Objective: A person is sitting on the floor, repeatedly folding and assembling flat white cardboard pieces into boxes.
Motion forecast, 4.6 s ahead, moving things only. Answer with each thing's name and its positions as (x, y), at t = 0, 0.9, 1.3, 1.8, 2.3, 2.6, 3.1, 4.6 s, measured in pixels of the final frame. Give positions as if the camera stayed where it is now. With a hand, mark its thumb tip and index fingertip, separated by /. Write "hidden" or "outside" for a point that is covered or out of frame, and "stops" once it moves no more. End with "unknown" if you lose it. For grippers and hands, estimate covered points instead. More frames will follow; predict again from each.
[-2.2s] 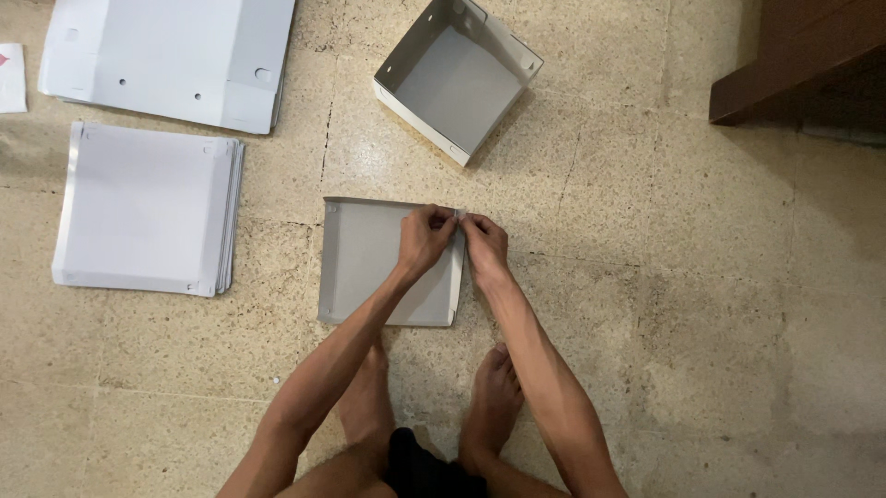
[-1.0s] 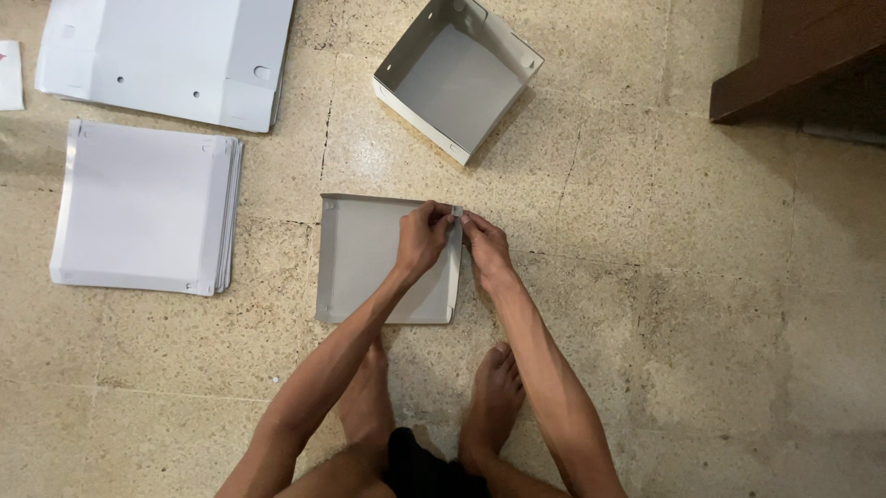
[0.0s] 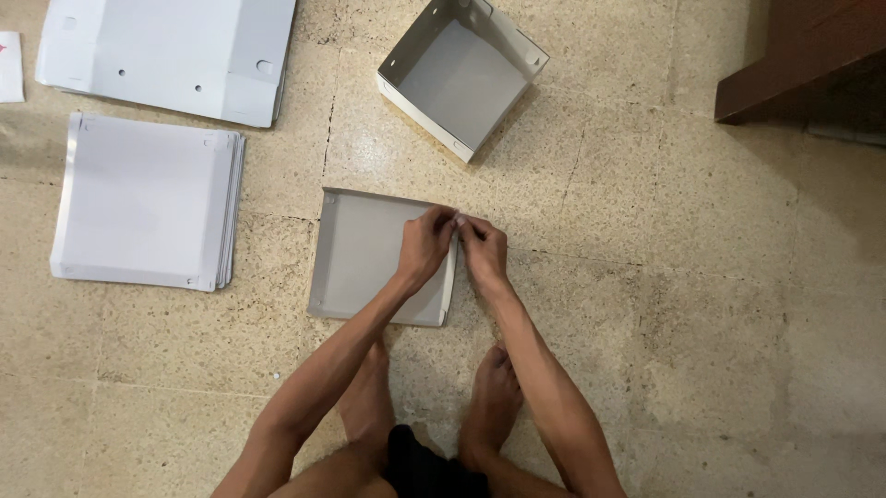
shallow white cardboard box lid: (383, 257) (389, 246) (391, 231) (397, 219) (396, 216) (396, 217) (395, 217) (378, 218)
left hand: (453, 222)/(457, 217) (469, 237)/(465, 236) (465, 266)/(463, 265) (385, 286)/(340, 253) (365, 293)/(350, 276) (363, 289)/(353, 279) (362, 286)/(354, 278) (452, 262)/(443, 263)
right hand: (454, 219)/(455, 215) (489, 230)/(470, 228) (474, 268)/(464, 247) (462, 274)/(459, 270) (461, 273)/(457, 269) (462, 273)/(457, 269) (460, 270)/(456, 265) (471, 252)/(462, 254)

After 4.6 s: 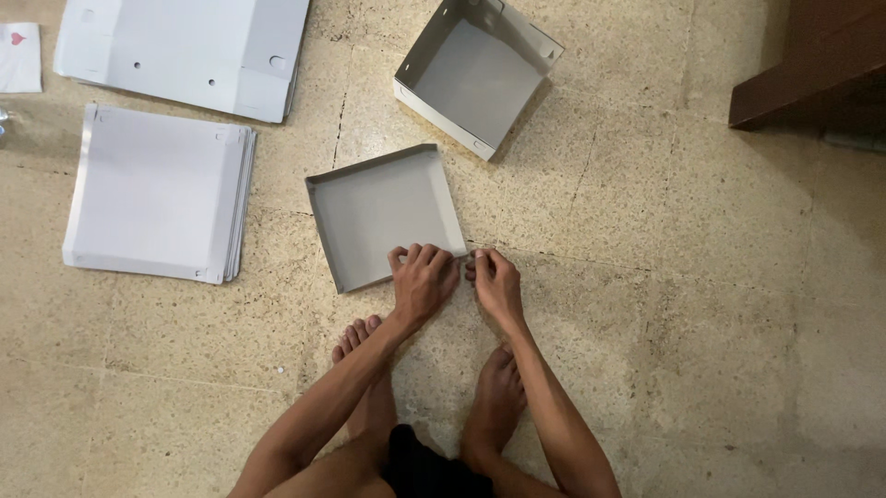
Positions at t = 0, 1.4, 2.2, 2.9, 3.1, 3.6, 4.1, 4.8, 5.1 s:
left hand: (457, 263)/(449, 263) (459, 291)/(451, 289) (447, 278)/(438, 284) (442, 277)/(443, 277) (440, 276)/(443, 276) (445, 280)/(447, 277) (439, 279)/(444, 274) (429, 276)/(435, 270) (427, 272)/(436, 267)
right hand: (477, 254)/(468, 255) (457, 272)/(452, 278) (450, 280)/(449, 284) (447, 274)/(446, 274) (446, 274)/(446, 274) (443, 273)/(447, 276) (442, 276)/(442, 274) (440, 282)/(443, 285) (440, 278)/(447, 292)

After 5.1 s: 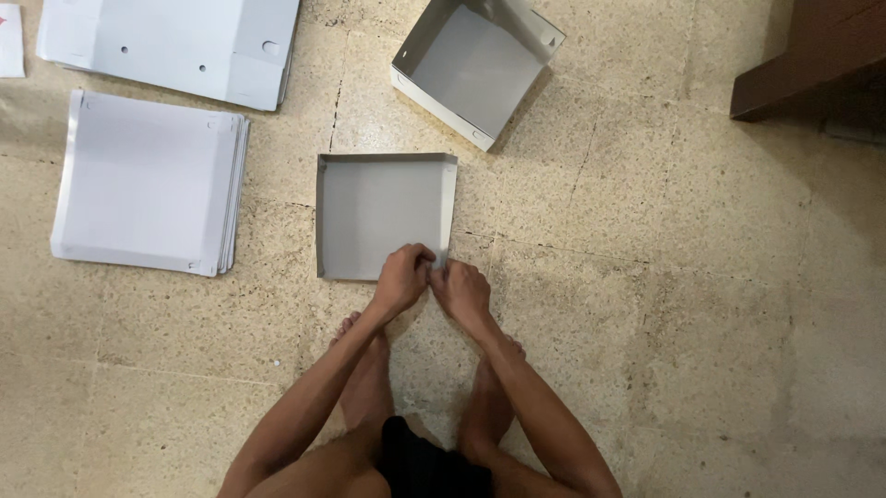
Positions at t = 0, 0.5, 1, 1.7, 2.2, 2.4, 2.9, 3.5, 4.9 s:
shallow white cardboard box lid: (385, 217) (396, 230) (399, 233) (390, 242) stops
left hand: (425, 264)/(434, 259) (432, 219)/(436, 209) (451, 181)/(467, 180) (463, 204)/(463, 199) (460, 201)/(456, 203) (459, 200)/(459, 199) (455, 208)/(456, 199) (459, 210)/(458, 205) (449, 211)/(459, 199)
right hand: (438, 270)/(445, 284) (442, 287)/(451, 302) (449, 291)/(455, 308) (468, 207)/(458, 212) (460, 202)/(458, 203) (461, 203)/(458, 203) (456, 203)/(456, 203) (461, 200)/(461, 202) (459, 210)/(459, 198)

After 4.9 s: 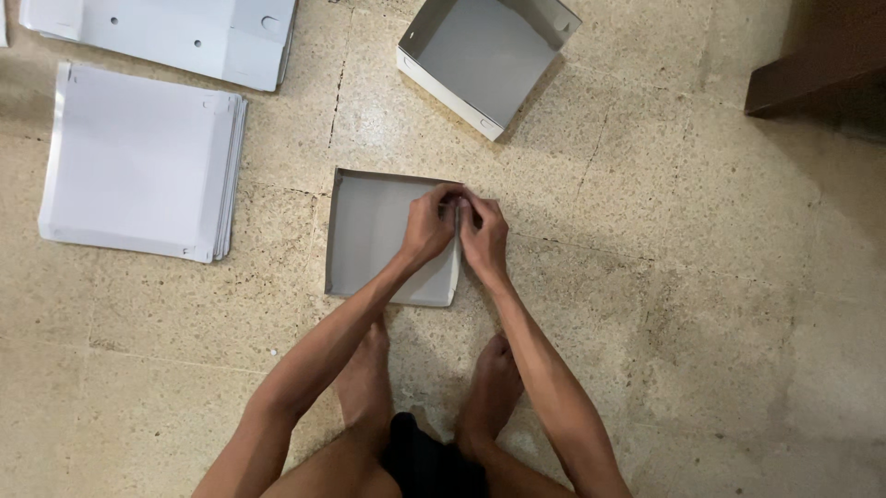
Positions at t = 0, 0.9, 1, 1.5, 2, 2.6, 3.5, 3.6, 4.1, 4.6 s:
shallow white cardboard box lid: (396, 238) (426, 241) (430, 243) (435, 247) (435, 248) (438, 243) (433, 224) stops
left hand: (454, 204)/(465, 191) (370, 178)/(390, 164) (374, 179)/(394, 173) (386, 184)/(397, 179) (386, 187)/(395, 182) (392, 183)/(393, 166) (381, 287)/(371, 253) (382, 286)/(373, 253) (384, 284)/(374, 251) (386, 272)/(370, 257)
right hand: (465, 202)/(464, 189) (489, 193)/(486, 169) (495, 190)/(483, 175) (499, 196)/(490, 193) (493, 202)/(491, 196) (493, 205)/(500, 182) (469, 286)/(490, 251) stops

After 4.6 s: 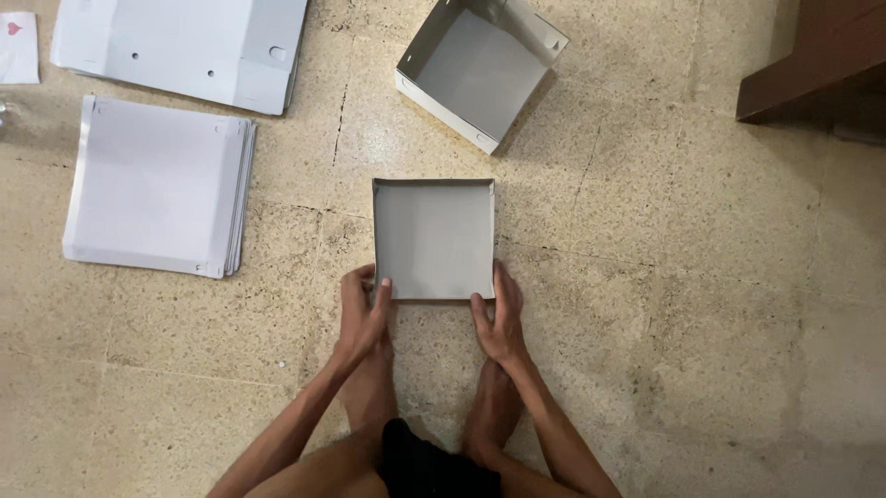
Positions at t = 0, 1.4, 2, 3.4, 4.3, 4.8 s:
shallow white cardboard box lid: (435, 239) (552, 229) (557, 248) (510, 202) (496, 192) (498, 194)
deep white cardboard box base: (480, 68) (480, 68) (475, 140) (501, 215) hidden hidden
left hand: (388, 282)/(373, 267) (459, 136)/(423, 144) (430, 164)/(408, 133) (454, 229)/(440, 209) (430, 220)/(424, 194) (426, 217)/(424, 197)
right hand: (473, 294)/(493, 260) (613, 263)/(600, 239) (627, 264)/(606, 257) (574, 211)/(574, 194) (551, 229)/(553, 216) (547, 240)/(547, 231)

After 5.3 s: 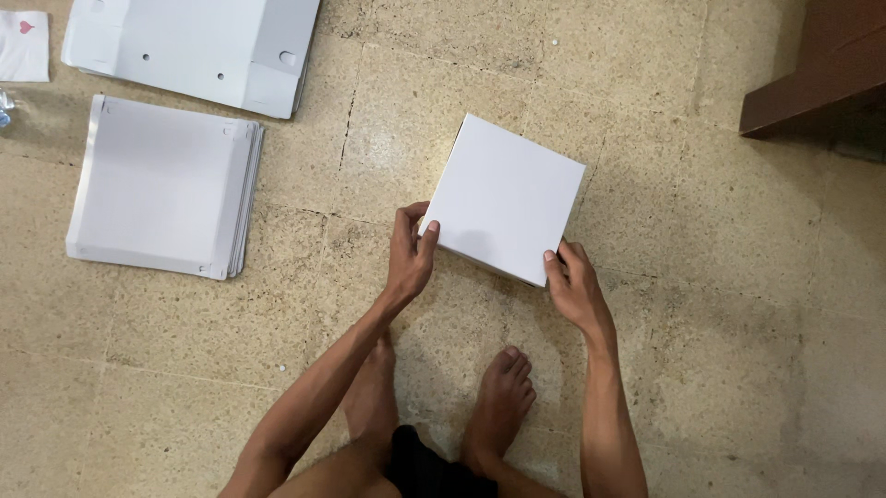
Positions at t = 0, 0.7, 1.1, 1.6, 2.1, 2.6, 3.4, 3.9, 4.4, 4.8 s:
shallow white cardboard box lid: (503, 199) (501, 198) (498, 202) (499, 200) (502, 198) (494, 194) (491, 197) (481, 261) (463, 292) (461, 292)
left hand: (437, 221)/(430, 211) (427, 227)/(420, 211) (436, 231)/(426, 219) (428, 248)/(422, 223) (432, 241)/(421, 227) (426, 223)/(414, 218) (445, 163)/(420, 144) (455, 193)/(443, 187) (439, 223)/(440, 217) (434, 222)/(438, 216)
right hand: (551, 255)/(554, 235) (541, 264)/(550, 234) (536, 279)/(543, 244) (539, 276)/(566, 224) (561, 162)/(566, 148) (549, 180)/(563, 161) (554, 171)/(574, 156) (517, 209)/(525, 205) (467, 249)/(476, 234) (430, 241)/(450, 228)

